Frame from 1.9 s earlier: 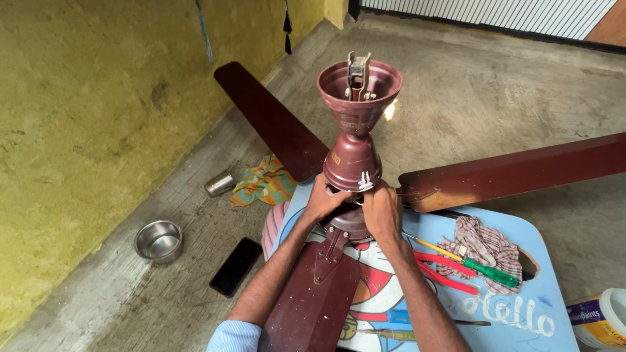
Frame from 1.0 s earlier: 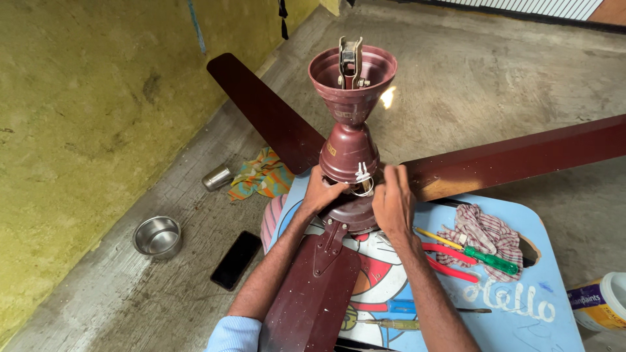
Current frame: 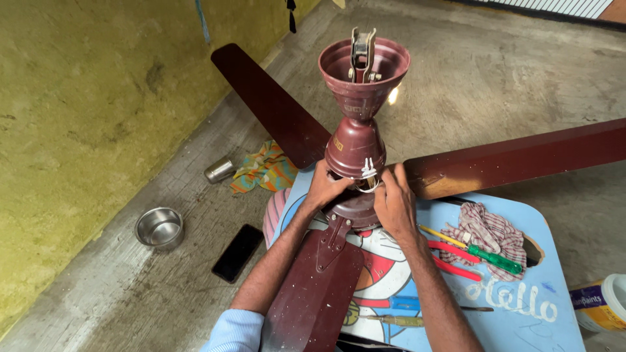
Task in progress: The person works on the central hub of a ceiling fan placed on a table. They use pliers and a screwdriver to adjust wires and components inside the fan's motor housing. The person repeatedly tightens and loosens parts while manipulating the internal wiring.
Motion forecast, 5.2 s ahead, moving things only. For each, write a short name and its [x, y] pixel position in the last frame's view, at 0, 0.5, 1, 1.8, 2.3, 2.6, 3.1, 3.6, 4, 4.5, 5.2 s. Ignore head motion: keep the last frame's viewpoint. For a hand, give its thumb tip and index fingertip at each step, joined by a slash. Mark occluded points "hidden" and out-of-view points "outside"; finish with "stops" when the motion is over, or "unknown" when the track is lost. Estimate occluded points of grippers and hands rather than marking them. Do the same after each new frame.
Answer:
red-handled pliers: [447, 257] [447, 257] [447, 257] [447, 257] [447, 257] [447, 257] [447, 257] [447, 257] [447, 257] [411, 245] [426, 245]
left hand: [354, 179]/[354, 169] [355, 179]/[354, 168] [349, 172]/[351, 169] [352, 171]/[352, 163] [350, 174]/[350, 168] [345, 168]/[349, 162] [347, 169]/[350, 160] [347, 169]/[349, 156] [355, 177]/[354, 162] [362, 183]/[357, 159] [363, 186]/[362, 162]
right hand: [383, 186]/[381, 174] [370, 185]/[376, 180] [365, 174]/[368, 166] [364, 170]/[369, 162] [365, 176]/[365, 168] [364, 176]/[370, 172] [365, 177]/[367, 182] [367, 179]/[366, 173] [387, 184]/[388, 173] [428, 263]/[431, 243] [433, 259]/[440, 257]

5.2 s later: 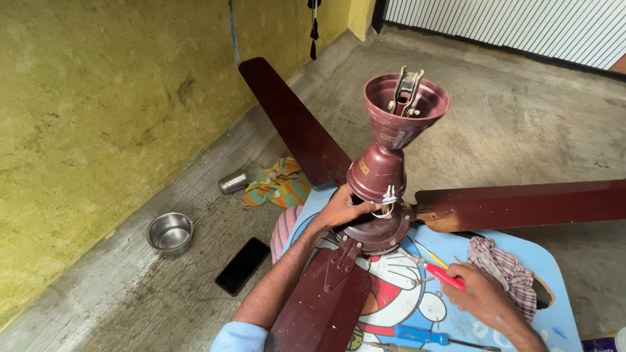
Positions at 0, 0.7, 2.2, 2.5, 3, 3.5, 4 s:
red-handled pliers: [440, 274] [434, 213] [431, 213] [431, 213] [426, 215] [423, 214] [416, 219]
right hand: [442, 288]/[449, 287] [423, 232]/[431, 219] [422, 233]/[429, 219] [421, 233]/[428, 217] [431, 236]/[424, 210] [435, 236]/[447, 214] [435, 252]/[436, 219]

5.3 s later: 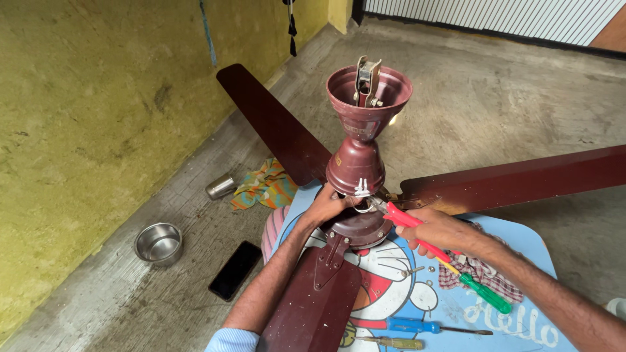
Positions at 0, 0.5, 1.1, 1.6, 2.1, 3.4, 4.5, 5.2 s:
maroon ceiling fan with downrod and canopies: [356, 168] [361, 170] [366, 173] [370, 175] [360, 170] [364, 169] [361, 169] [359, 167]
red-handled pliers: [403, 219] [401, 229] [393, 242] [386, 246] [391, 242] [390, 239] stops
left hand: [360, 198]/[355, 177] [360, 201]/[361, 177] [360, 219]/[370, 189] [361, 216]/[369, 191] [360, 212]/[365, 192] [364, 204]/[368, 177] [361, 201]/[362, 179] [359, 200]/[360, 179]
right hand: [401, 231]/[400, 229] [409, 249]/[401, 248] [402, 253]/[382, 254] [391, 255]/[365, 255] [388, 258]/[374, 236] [376, 236]/[380, 222] [385, 253]/[375, 230] [383, 247]/[384, 232]

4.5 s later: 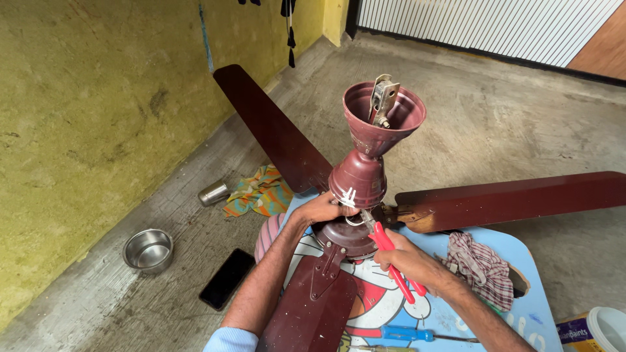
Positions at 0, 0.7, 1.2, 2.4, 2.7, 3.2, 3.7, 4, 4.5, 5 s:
red-handled pliers: [388, 250] [388, 249] [388, 247] [373, 244] [377, 245] [399, 255] [436, 292] [445, 297] [447, 298] [451, 288]
left hand: [357, 211]/[358, 190] [355, 211]/[357, 190] [357, 213]/[362, 195] [362, 227]/[369, 188] [362, 227]/[370, 190] [352, 206]/[359, 201] [357, 207]/[358, 188] [360, 208]/[360, 188] [351, 205]/[351, 185] [351, 205]/[355, 191]
right hand: [382, 264]/[372, 241] [380, 258]/[380, 244] [385, 261]/[382, 258] [398, 281]/[375, 269] [399, 281]/[372, 269] [413, 288]/[370, 249] [433, 326]/[412, 285] [463, 336]/[426, 291] [446, 325]/[438, 295] [445, 322]/[452, 277]

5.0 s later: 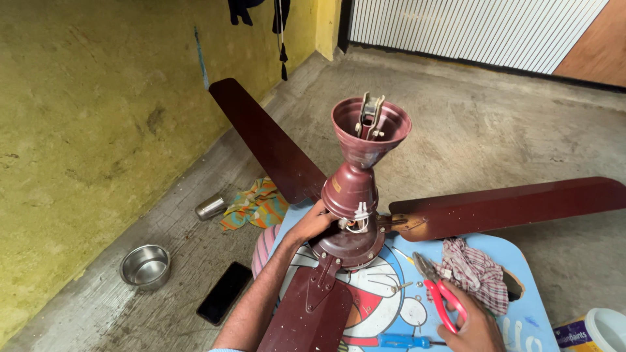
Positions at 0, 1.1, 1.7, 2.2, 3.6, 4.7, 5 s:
small metal bolt: hidden [382, 318] [380, 243] hidden hidden hidden hidden
left hand: [343, 213]/[347, 200] [351, 224]/[345, 197] [348, 221]/[347, 196] [352, 222]/[352, 194] [354, 220]/[351, 196] [352, 221]/[352, 200] [351, 226]/[352, 198]
right hand: [441, 329]/[446, 283] [370, 313]/[371, 306] [380, 249]/[378, 246] [370, 222]/[370, 211] [360, 212]/[363, 211] [356, 212]/[358, 206] [360, 213]/[359, 211]

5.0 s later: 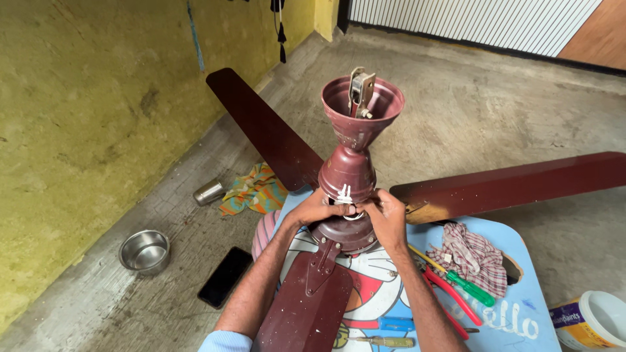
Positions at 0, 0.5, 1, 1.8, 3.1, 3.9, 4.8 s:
left hand: [352, 213]/[353, 184] [352, 208]/[352, 185] [354, 210]/[352, 186] [352, 209]/[351, 188] [346, 199]/[347, 180] [348, 200]/[348, 181] [350, 188]/[348, 176]
right hand: [362, 200]/[360, 198] [363, 199]/[362, 197] [366, 205]/[364, 202] [361, 201]/[360, 202] [351, 212]/[356, 209] [353, 211]/[361, 208] [351, 212]/[365, 211]

